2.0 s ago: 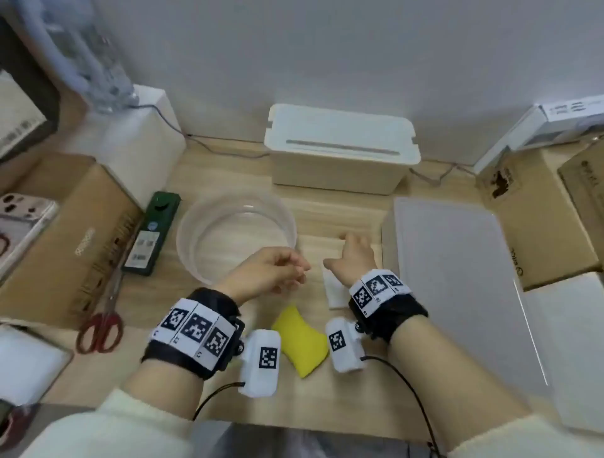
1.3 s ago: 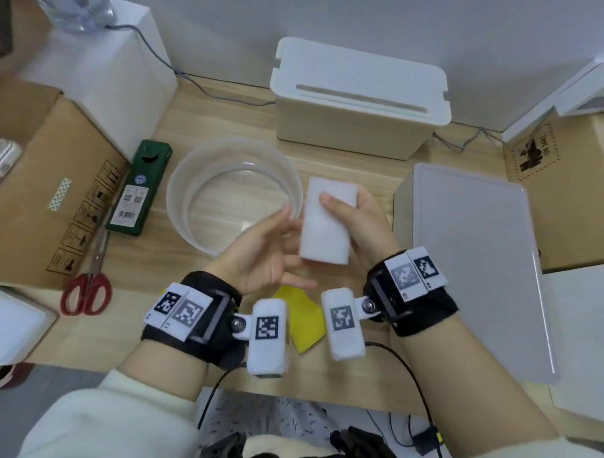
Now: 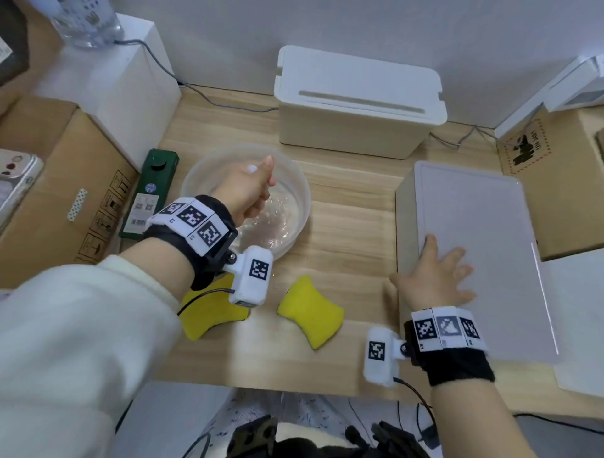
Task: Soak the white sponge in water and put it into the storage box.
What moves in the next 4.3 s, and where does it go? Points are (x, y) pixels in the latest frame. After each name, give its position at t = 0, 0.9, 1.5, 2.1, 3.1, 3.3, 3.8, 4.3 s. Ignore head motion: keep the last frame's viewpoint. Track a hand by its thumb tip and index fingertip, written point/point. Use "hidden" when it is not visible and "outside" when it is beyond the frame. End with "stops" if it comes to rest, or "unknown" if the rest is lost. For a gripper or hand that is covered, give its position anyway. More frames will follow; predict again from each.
white rectangular sponge: hidden hidden hidden (418, 257) (516, 219) (480, 225) (416, 266) (411, 275)
gray storage box lid: (481, 257) (481, 257) (481, 257) (481, 257) (521, 203) (601, 213) (598, 246) (566, 245)
left hand: (271, 154)/(274, 181) (251, 150)/(262, 145) (266, 182)/(275, 182) (426, 244)/(426, 250) (533, 210)/(548, 226) (483, 208)/(497, 217) (423, 259)/(410, 255) (414, 260)/(409, 269)
right hand: (396, 277)/(429, 238) (425, 277)/(433, 237) (419, 274)/(435, 240) (427, 280)/(446, 249) (546, 281)/(571, 207) outside outside outside

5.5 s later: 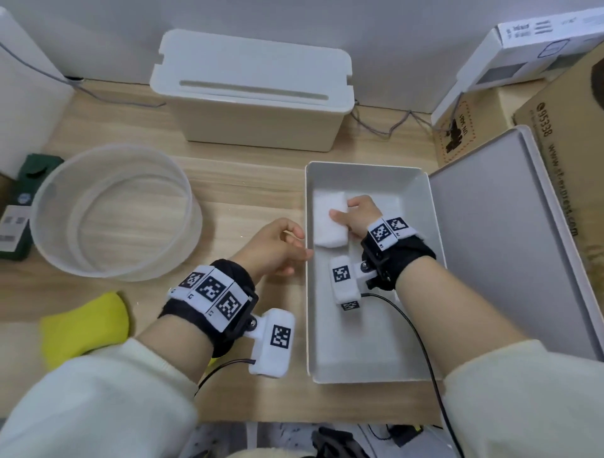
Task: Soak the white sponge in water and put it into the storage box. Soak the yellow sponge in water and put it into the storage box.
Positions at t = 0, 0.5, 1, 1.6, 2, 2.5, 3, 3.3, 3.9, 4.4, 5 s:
yellow sponge with green backing: (213, 360) (213, 360) (188, 337) (46, 203) (25, 173) (39, 172) (59, 183) (68, 172) (77, 178) (85, 184) (89, 187)
left hand: (312, 253)/(304, 236) (222, 312)/(237, 282) (198, 336)/(187, 320) (63, 184)/(60, 168) (53, 140)/(58, 108) (48, 118)/(52, 148) (92, 169)/(100, 130) (84, 155)/(106, 131) (85, 136)/(76, 177) (57, 126)/(113, 154) (101, 182)/(88, 168)
right hand: (328, 211)/(338, 211) (336, 187)/(341, 176) (206, 249)/(202, 237) (19, 161)/(57, 166) (18, 202)/(39, 127) (32, 212)/(51, 130) (59, 176)/(50, 134) (86, 180)/(102, 143) (103, 200)/(103, 186) (73, 211)/(101, 161) (99, 184)/(107, 173)

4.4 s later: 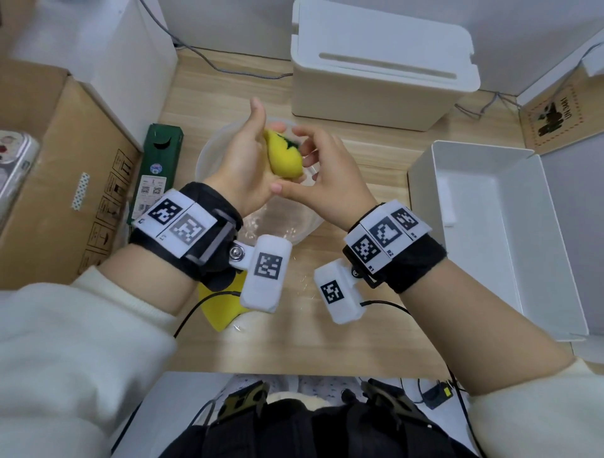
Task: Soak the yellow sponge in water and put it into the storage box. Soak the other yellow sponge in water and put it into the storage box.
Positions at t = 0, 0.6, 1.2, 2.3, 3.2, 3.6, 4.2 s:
yellow sponge with green backing: (284, 156) (298, 158) (297, 143) (488, 196) (476, 201) stops
yellow sponge with green backing: (223, 302) (223, 302) (223, 302) (223, 302) (223, 302) (248, 288) (221, 141)
left hand: (258, 97)/(296, 127) (295, 154)/(293, 140) (286, 147)/(289, 141) (448, 229)/(444, 220) (271, 271)/(282, 253) (249, 315)/(233, 266) (223, 139)/(207, 85)
right hand: (272, 181)/(289, 133) (301, 156)/(303, 145) (307, 126)/(303, 134) (491, 200)/(489, 201) (310, 292)/(290, 270) (280, 305)/(242, 264) (265, 181)/(253, 97)

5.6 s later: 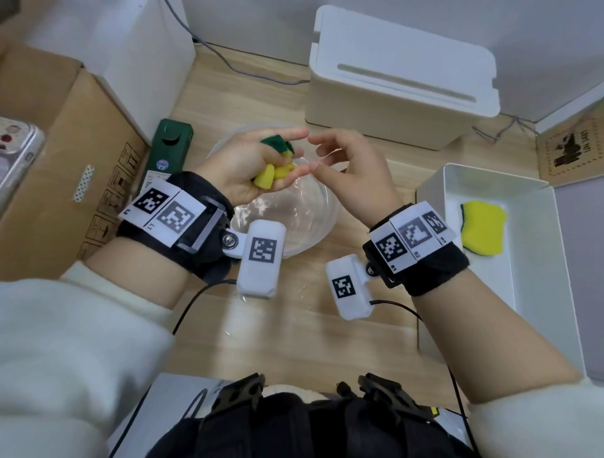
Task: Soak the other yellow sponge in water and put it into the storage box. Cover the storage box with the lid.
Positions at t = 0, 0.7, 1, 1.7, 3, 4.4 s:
yellow sponge with green backing: (274, 162) (285, 144) (285, 150) (289, 161) (413, 189) (409, 273)
gray storage box lid: (583, 264) (583, 264) (583, 264) (583, 264) (583, 264) (590, 250)
left hand: (286, 164)/(308, 135) (295, 115)/(283, 154) (290, 131)/(283, 160) (295, 139)/(290, 174) (441, 202)/(426, 196) (445, 257)/(451, 245)
right hand: (308, 164)/(307, 140) (314, 148)/(310, 132) (323, 152)/(316, 138) (300, 179)/(294, 167) (455, 192)/(484, 171) outside

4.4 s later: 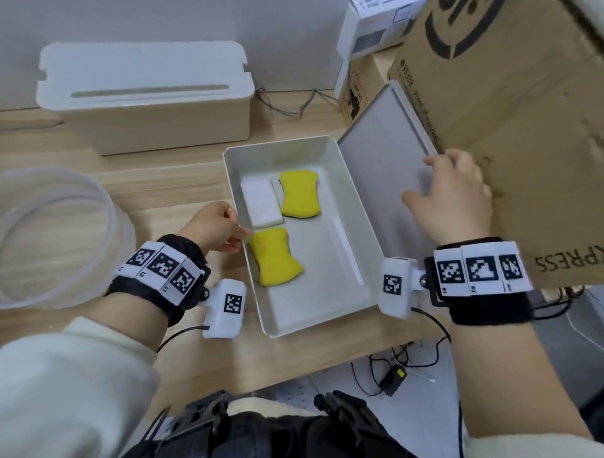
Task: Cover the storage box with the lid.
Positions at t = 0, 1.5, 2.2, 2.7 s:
gray storage box lid: (392, 179) (306, 227) (298, 225) (309, 226)
left hand: (248, 234)/(234, 222) (254, 220)/(248, 217) (245, 230)/(237, 220) (262, 227)/(251, 213)
right hand: (405, 190)/(425, 159) (345, 231)/(374, 216) (344, 229)/(367, 223) (355, 219)/(371, 192)

